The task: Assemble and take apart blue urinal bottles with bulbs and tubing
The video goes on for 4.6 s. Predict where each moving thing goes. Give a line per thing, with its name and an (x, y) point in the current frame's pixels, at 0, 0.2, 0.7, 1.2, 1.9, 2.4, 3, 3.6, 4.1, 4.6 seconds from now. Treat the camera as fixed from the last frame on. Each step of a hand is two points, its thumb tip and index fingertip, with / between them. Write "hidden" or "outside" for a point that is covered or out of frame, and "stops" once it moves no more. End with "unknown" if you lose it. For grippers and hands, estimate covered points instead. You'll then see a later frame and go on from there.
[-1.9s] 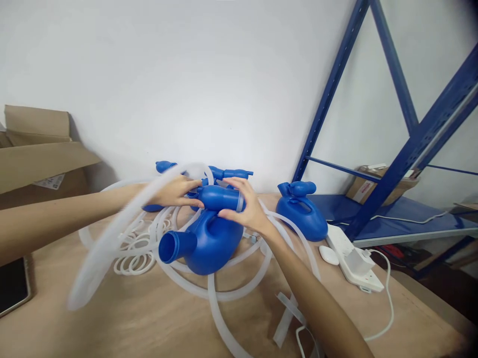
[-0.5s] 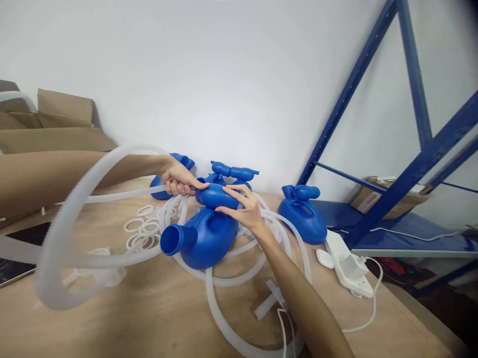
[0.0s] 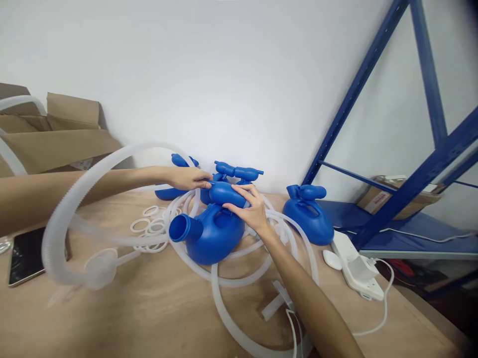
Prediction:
blue urinal bottle with bulb: (215, 234) (215, 233) (214, 235) (215, 237) (215, 236) (214, 235) (215, 235) (210, 243) (213, 228) (214, 215)
translucent corrugated tube: (75, 197) (95, 193) (112, 192) (176, 204) (104, 197) (102, 197) (109, 200) (146, 219) (110, 218) (89, 206)
white sealing ring: hidden hidden (246, 194) (243, 194) (239, 193) (240, 192) (252, 189) (160, 221) hidden hidden
left hand: (213, 187)/(209, 189) (209, 192)/(200, 193) (219, 181)/(220, 175) (229, 206)/(227, 188) (224, 204)/(220, 184) (223, 204)/(220, 184) (222, 203)/(221, 183) (202, 190)/(213, 180) (206, 192)/(207, 180) (206, 190)/(204, 179)
right hand: (224, 203)/(229, 185) (224, 203)/(229, 185) (236, 188)/(238, 181) (244, 186)/(239, 194) (241, 195)/(245, 184) (232, 192)/(238, 201) (249, 188)/(249, 199) (158, 233)/(181, 226) unknown

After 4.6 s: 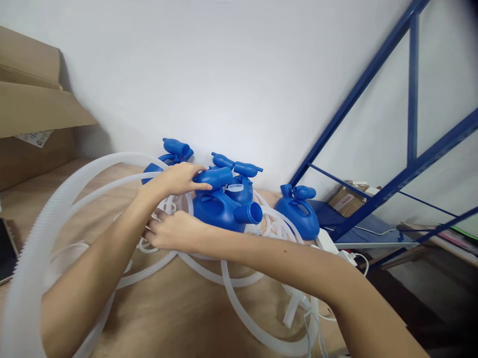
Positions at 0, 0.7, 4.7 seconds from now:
translucent corrugated tube: (60, 201) (63, 185) (231, 58)
right hand: (154, 229)/(149, 235) (223, 195)/(219, 194) (318, 164)/(308, 162)

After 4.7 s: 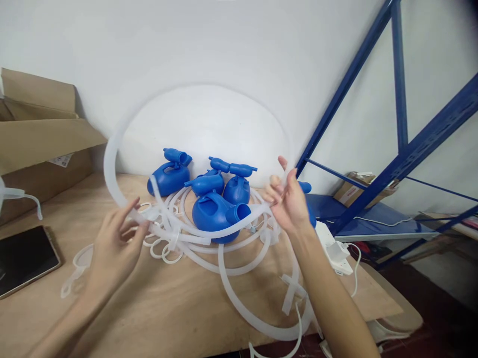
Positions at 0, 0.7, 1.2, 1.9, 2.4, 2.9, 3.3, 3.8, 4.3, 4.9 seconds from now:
translucent corrugated tube: (202, 87) (243, 247) (238, 250) (234, 248) (234, 248) (238, 245) (238, 245) (240, 243) (241, 240) (237, 238)
pile of white rings: (163, 245) (163, 245) (163, 245) (163, 245) (163, 245) (143, 227) (144, 225) (139, 221) (134, 222) (116, 230)
right hand: (288, 162)/(281, 161) (269, 168)/(271, 169) (265, 189)/(262, 185) (257, 253)/(247, 241) (231, 307)/(215, 272) (200, 271)/(191, 256) (187, 248)/(178, 239) (194, 238)/(189, 234) (185, 239)/(190, 236) (186, 242)/(177, 232)

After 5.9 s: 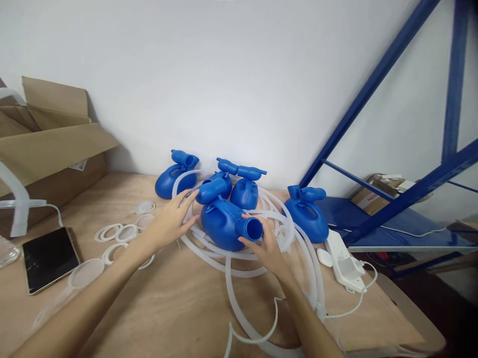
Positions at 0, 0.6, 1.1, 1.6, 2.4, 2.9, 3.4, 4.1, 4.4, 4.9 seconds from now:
blue urinal bottle with bulb: (223, 224) (224, 224) (203, 204) (136, 198) (137, 179) (138, 176) stops
blue urinal bottle: (306, 220) (306, 220) (306, 220) (306, 220) (305, 218) (316, 200) (246, 224) (232, 230) (226, 227) (206, 215)
blue bulb attachment: (313, 194) (313, 194) (313, 194) (313, 194) (312, 195) (341, 181) (257, 192) (224, 204) (217, 201) (199, 190)
white sealing ring: hidden hidden hidden hidden (152, 233) (152, 233) (152, 233) (158, 236) (191, 214) (169, 201)
left hand: (196, 212)/(197, 192) (195, 210)/(199, 190) (180, 220)/(192, 210) (133, 194)/(126, 183) (136, 178)/(131, 170) (127, 178)/(111, 167) unknown
right hand: (239, 236)/(245, 216) (240, 249)/(245, 223) (188, 235)/(189, 211) (167, 241)/(165, 206) (303, 209)/(317, 206) (326, 195)/(337, 192) (258, 209)/(257, 202) (241, 218)/(233, 210) (233, 212)/(225, 205) (212, 202)/(206, 195)

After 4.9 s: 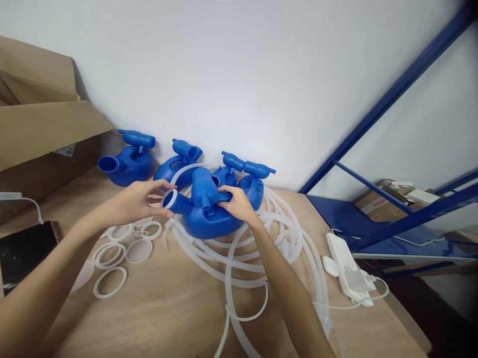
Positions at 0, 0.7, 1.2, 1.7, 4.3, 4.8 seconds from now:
blue urinal bottle: (211, 217) (226, 228) (225, 227) (226, 231) stops
blue bulb attachment: (204, 188) (226, 200) (228, 198) (227, 200) (225, 199) (230, 197)
white sealing ring: (170, 199) (194, 201) (197, 201) hidden (196, 202) (196, 202)
left hand: (177, 213)/(176, 191) (201, 211)/(205, 190) (201, 212)/(210, 193) (207, 211)/(210, 213) unknown
right hand: (217, 202)/(212, 194) (230, 215)/(231, 209) (232, 213)/(231, 209) (231, 216)/(231, 212) (229, 198)/(222, 186) (229, 202)/(221, 186)

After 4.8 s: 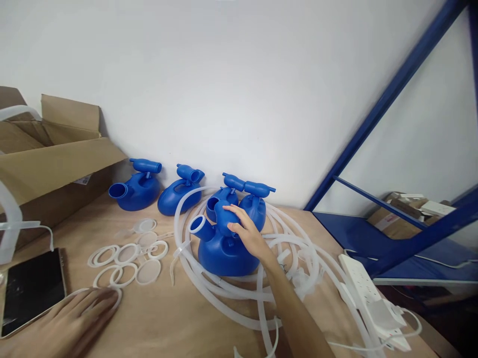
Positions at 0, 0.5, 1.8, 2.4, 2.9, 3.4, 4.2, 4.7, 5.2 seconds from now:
blue urinal bottle: (227, 252) (227, 252) (227, 252) (227, 252) (227, 252) (227, 252) (227, 252) (227, 252) (240, 260)
blue bulb attachment: (228, 218) (228, 218) (256, 221) (259, 225) (255, 217) (223, 264) (239, 218) (223, 226) (237, 224)
white sealing ring: hidden hidden (231, 211) (233, 220) (226, 217) (192, 284) (200, 238) (204, 217) hidden
right hand: (229, 223)/(221, 207) (222, 224)/(222, 208) (276, 215)/(254, 203) (275, 212)/(251, 207) (284, 215)/(278, 181) (239, 252)/(221, 236) (232, 235)/(242, 203) (242, 244)/(236, 223) (241, 247)/(246, 240)

